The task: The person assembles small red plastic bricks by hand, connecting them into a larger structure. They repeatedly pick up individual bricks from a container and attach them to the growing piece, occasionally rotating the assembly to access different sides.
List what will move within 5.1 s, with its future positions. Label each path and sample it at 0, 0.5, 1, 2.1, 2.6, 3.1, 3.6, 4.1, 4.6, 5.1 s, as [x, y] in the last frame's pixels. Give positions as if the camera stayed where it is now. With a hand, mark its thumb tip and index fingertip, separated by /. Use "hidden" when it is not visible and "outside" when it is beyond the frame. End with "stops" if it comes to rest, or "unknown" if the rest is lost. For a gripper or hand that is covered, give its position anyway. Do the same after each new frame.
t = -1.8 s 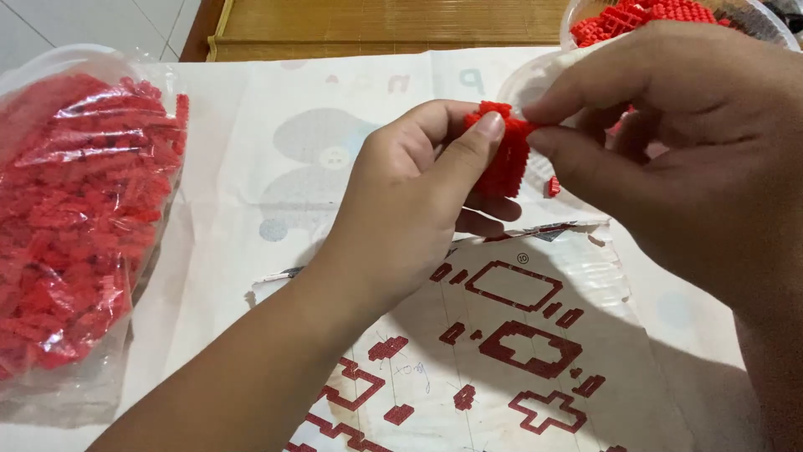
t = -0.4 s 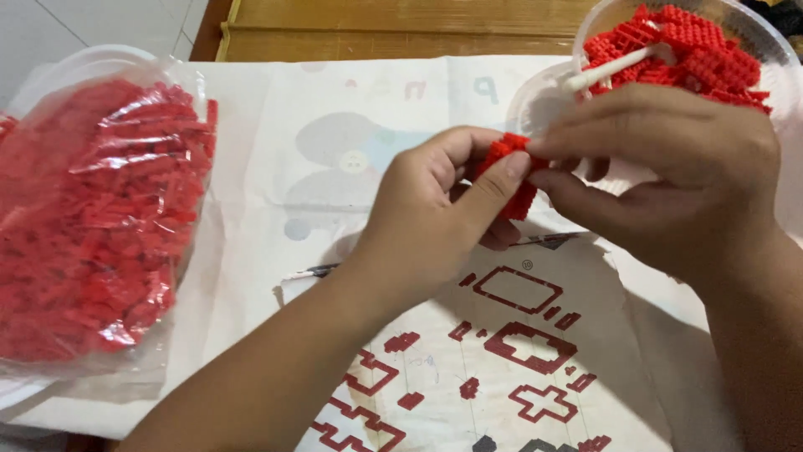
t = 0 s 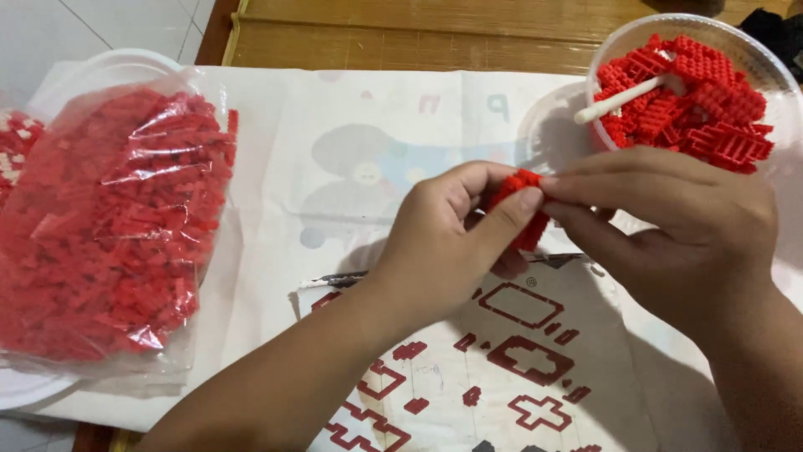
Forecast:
red brick assembly: [522, 208] [541, 233] [545, 237] [550, 228] [551, 226] [556, 228] [555, 228] [555, 228] [554, 229] [563, 217]
left hand: [533, 195]/[540, 192] [556, 224]/[562, 221] [549, 222]/[567, 224] [551, 220]/[572, 214] [552, 221]/[573, 215] [552, 223]/[574, 215] [553, 223]/[575, 214] [552, 222]/[574, 214] [552, 226]/[574, 215] [562, 222]/[585, 189]
right hand: [541, 201]/[552, 189] [559, 220]/[577, 214] [566, 219]/[581, 217] [573, 225]/[590, 213] [574, 223]/[588, 213] [577, 223]/[594, 213] [578, 219]/[595, 211] [574, 221]/[594, 210] [575, 221]/[591, 213] [584, 242]/[610, 202]

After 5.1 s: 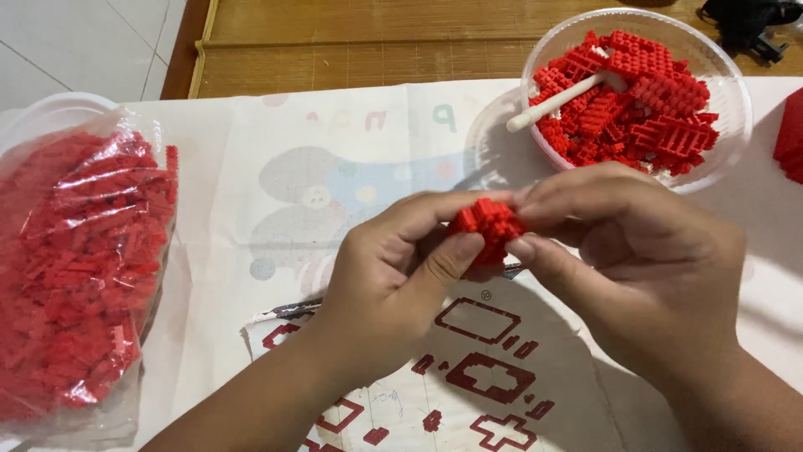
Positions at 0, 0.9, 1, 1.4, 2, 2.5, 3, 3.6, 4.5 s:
red brick assembly: [487, 231] [518, 289] [517, 289] [517, 292] [493, 240] [479, 231] [469, 228] [477, 235] [485, 245]
left hand: [477, 239]/[504, 201] [486, 279]/[506, 275] [488, 286]/[507, 274] [491, 295]/[503, 280] [475, 235]/[480, 210] [480, 249]/[467, 191] [456, 224]/[461, 200] [463, 232]/[462, 210] [470, 246]/[477, 221]
right hand: [514, 253]/[533, 211] [521, 309]/[541, 268] [519, 309]/[539, 268] [524, 302]/[539, 270] [522, 242]/[510, 215] [508, 246]/[512, 242] [723, 85]/[722, 71] [674, 127]/[658, 112] [608, 149]/[592, 133]

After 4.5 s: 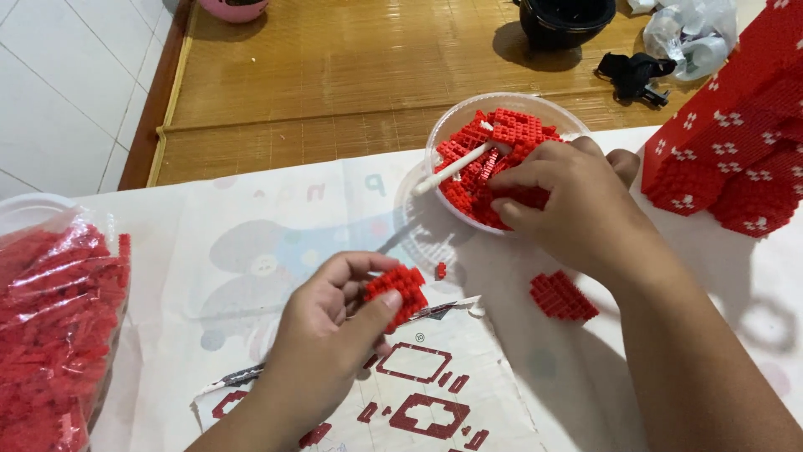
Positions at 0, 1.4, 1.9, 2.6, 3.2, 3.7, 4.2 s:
red brick assembly: [397, 295] [365, 316] [365, 316] [370, 306] [364, 303] [327, 278] [343, 290]
small red brick: hidden [400, 289] [440, 243] [468, 217] [455, 232] [452, 242] [439, 260]
small red brick: hidden [389, 287] [360, 252] [428, 262] stops
left hand: [392, 297]/[399, 273] [392, 299]/[391, 280] [357, 257]/[360, 242] [397, 315]/[395, 276] [408, 327]/[405, 266] [380, 284]/[367, 240] [378, 283]/[378, 254]
right hand: [501, 202]/[490, 189] [408, 298]/[404, 286] [442, 251]/[443, 249] [476, 224]/[476, 219] [460, 238]/[452, 219] [461, 244]/[445, 223] [435, 270]/[440, 251]

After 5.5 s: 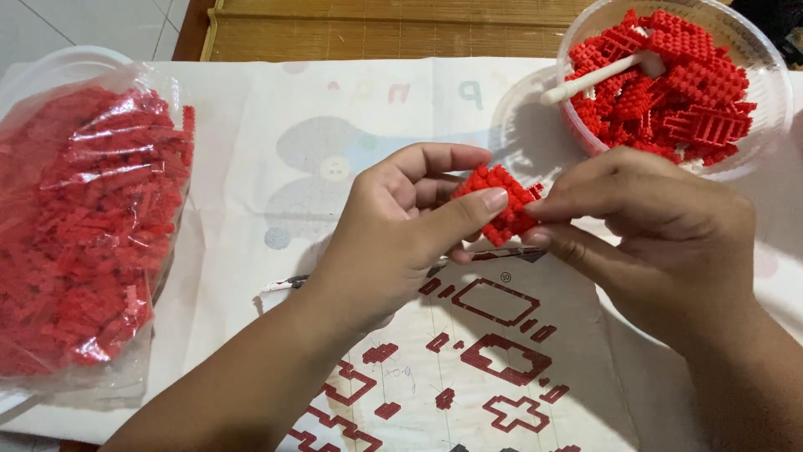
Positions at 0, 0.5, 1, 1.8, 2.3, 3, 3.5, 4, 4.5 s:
red brick assembly: [499, 205] [493, 207] [493, 203] [491, 199] [497, 203] [502, 205] [501, 204] [500, 205] [512, 237]
left hand: [500, 196]/[491, 163] [498, 195]/[505, 161] [494, 195]/[510, 154] [512, 215]/[514, 154] [495, 211]/[517, 145] [487, 203]/[521, 148] [492, 206]/[522, 149] [495, 209]/[518, 147] [514, 262]/[510, 157]
right hand: [523, 239]/[537, 207] [525, 236]/[533, 215] [526, 228]/[528, 206] [527, 229]/[526, 206] [521, 229]/[531, 218] [526, 231]/[537, 219] [531, 229]/[535, 221] [528, 227]/[534, 220] [534, 223]/[515, 177]

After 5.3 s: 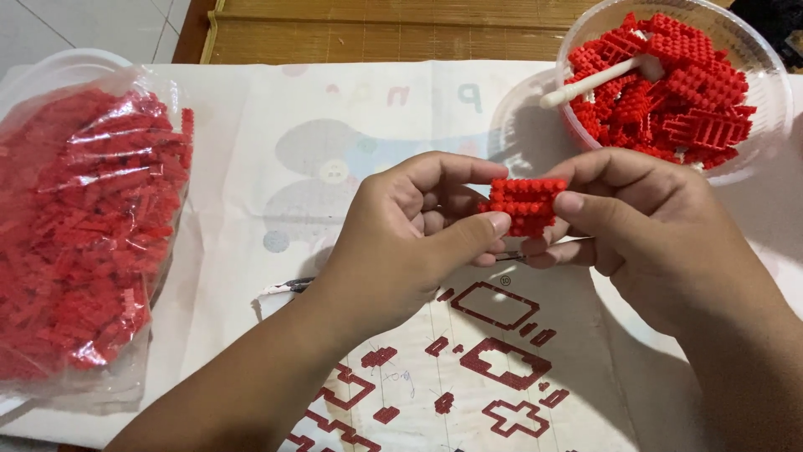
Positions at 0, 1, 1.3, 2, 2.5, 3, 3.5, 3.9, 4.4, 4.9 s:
red brick assembly: [524, 206] [530, 216] [528, 216] [526, 217] [529, 209] [529, 209] [526, 212] [525, 207] [510, 215] [469, 202]
left hand: [505, 222]/[505, 179] [508, 235]/[508, 187] [508, 235]/[508, 189] [509, 234]/[510, 186] [501, 215]/[510, 180] [507, 223]/[509, 180] [507, 228]/[506, 179] [503, 222]/[503, 177] [508, 216]/[521, 191] [476, 182]/[471, 186]
right hand: [558, 202]/[547, 193] [596, 186]/[547, 199] [595, 176]/[544, 205] [570, 201]/[557, 202] [588, 180]/[544, 193] [572, 193]/[554, 196] [562, 211]/[555, 199] [558, 228]/[548, 196] [572, 219]/[552, 186] [537, 229]/[536, 200]

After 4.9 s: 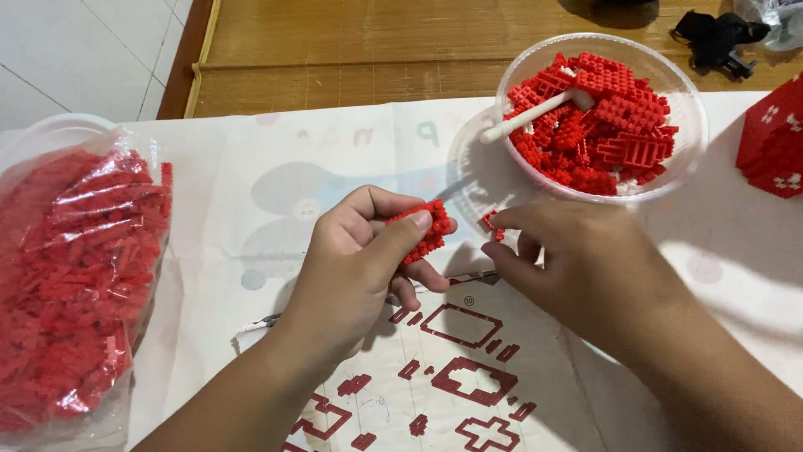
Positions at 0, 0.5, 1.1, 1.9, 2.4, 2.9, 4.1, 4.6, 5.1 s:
red brick assembly: [422, 231] [425, 233] [426, 238] [435, 243] [445, 245] [446, 245] [452, 245] [447, 251] [447, 251]
left hand: [425, 212]/[424, 215] [434, 221]/[452, 209] [436, 224]/[452, 216] [436, 221]/[462, 218] [454, 242]/[473, 225] [458, 246]/[477, 227] [464, 252]/[478, 223] [472, 263]/[475, 230] [475, 265]/[474, 225]
right hand: [491, 249]/[489, 223] [494, 249]/[512, 245] [482, 264]/[493, 234] [503, 237]/[492, 217] [496, 248]/[490, 233] [500, 243]/[489, 223] [490, 236]/[482, 225] [488, 239]/[482, 228] [494, 235]/[486, 227]

